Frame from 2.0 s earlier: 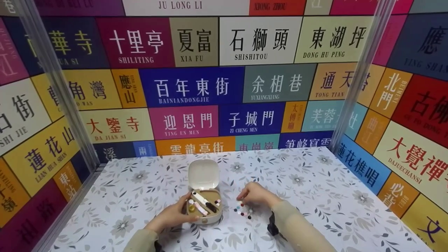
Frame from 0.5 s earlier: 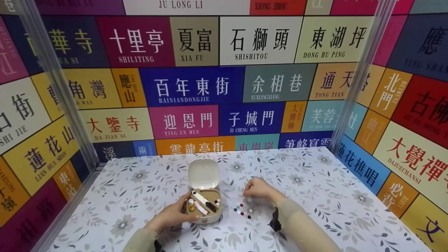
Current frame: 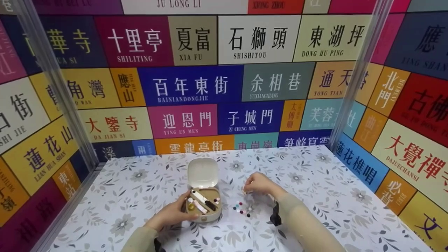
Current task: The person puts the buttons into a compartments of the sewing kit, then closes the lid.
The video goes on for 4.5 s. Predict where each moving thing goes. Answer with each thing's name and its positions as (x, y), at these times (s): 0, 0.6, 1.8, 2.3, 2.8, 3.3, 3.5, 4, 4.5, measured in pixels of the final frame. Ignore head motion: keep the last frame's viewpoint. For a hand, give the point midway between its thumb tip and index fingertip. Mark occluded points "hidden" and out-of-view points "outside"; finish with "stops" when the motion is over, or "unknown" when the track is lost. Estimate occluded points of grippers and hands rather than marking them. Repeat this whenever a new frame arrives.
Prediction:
small white button: (245, 193) (244, 192) (233, 194) (228, 195) (224, 194) (220, 193) (220, 194) (217, 195) (215, 196)
right hand: (250, 187) (249, 186) (239, 189) (233, 189) (229, 189) (226, 189) (224, 189) (221, 190) (219, 191)

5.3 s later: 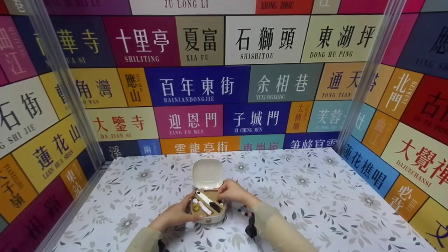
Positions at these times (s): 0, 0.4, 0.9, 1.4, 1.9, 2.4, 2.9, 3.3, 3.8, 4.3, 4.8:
small red button: (246, 206) (246, 206) (246, 206) (246, 206) (246, 206) (246, 206) (245, 206) (246, 206) (248, 206) (249, 200) (251, 198)
right hand: (222, 194) (222, 194) (225, 191) (242, 190) (250, 194) (250, 201) (250, 202) (250, 202) (252, 200) (253, 195) (256, 192)

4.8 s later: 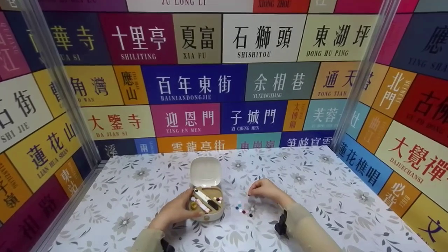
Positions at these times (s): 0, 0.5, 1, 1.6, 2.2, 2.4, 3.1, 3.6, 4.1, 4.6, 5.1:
small red button: (249, 195) (249, 194) (250, 193) (252, 191) (252, 188) (251, 186) (245, 187) (242, 187) (235, 187) (230, 188) (226, 189)
right hand: (253, 189) (254, 189) (254, 187) (256, 186) (256, 183) (256, 181) (249, 181) (246, 181) (240, 181) (234, 183) (231, 184)

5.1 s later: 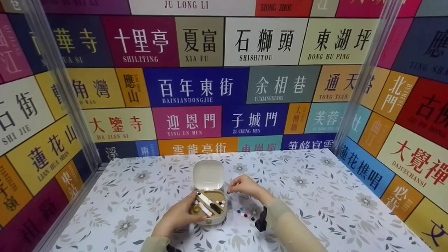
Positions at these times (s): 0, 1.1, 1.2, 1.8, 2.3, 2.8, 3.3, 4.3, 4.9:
small red button: (228, 193) (222, 197) (222, 197) (220, 199) stops
right hand: (233, 187) (227, 191) (226, 192) (225, 193) (224, 194) (224, 193) (232, 191) (247, 198) (247, 202)

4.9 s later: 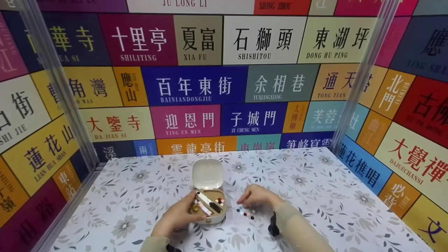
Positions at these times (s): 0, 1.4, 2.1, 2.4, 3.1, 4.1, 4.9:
small pale blue-white button: (241, 207) (243, 206) (245, 201) (246, 198) (246, 194) (241, 194) (232, 195)
right hand: (246, 201) (249, 199) (251, 195) (251, 192) (250, 189) (243, 189) (236, 189)

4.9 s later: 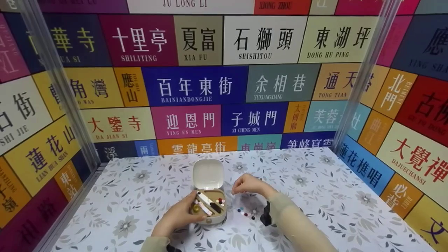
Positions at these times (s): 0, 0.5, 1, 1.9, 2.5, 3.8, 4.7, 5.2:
small pale blue-white button: (233, 195) (228, 196) (225, 195) (222, 196) stops
right hand: (237, 190) (233, 190) (229, 190) (226, 191) (226, 192) (242, 193) (246, 204) (247, 204)

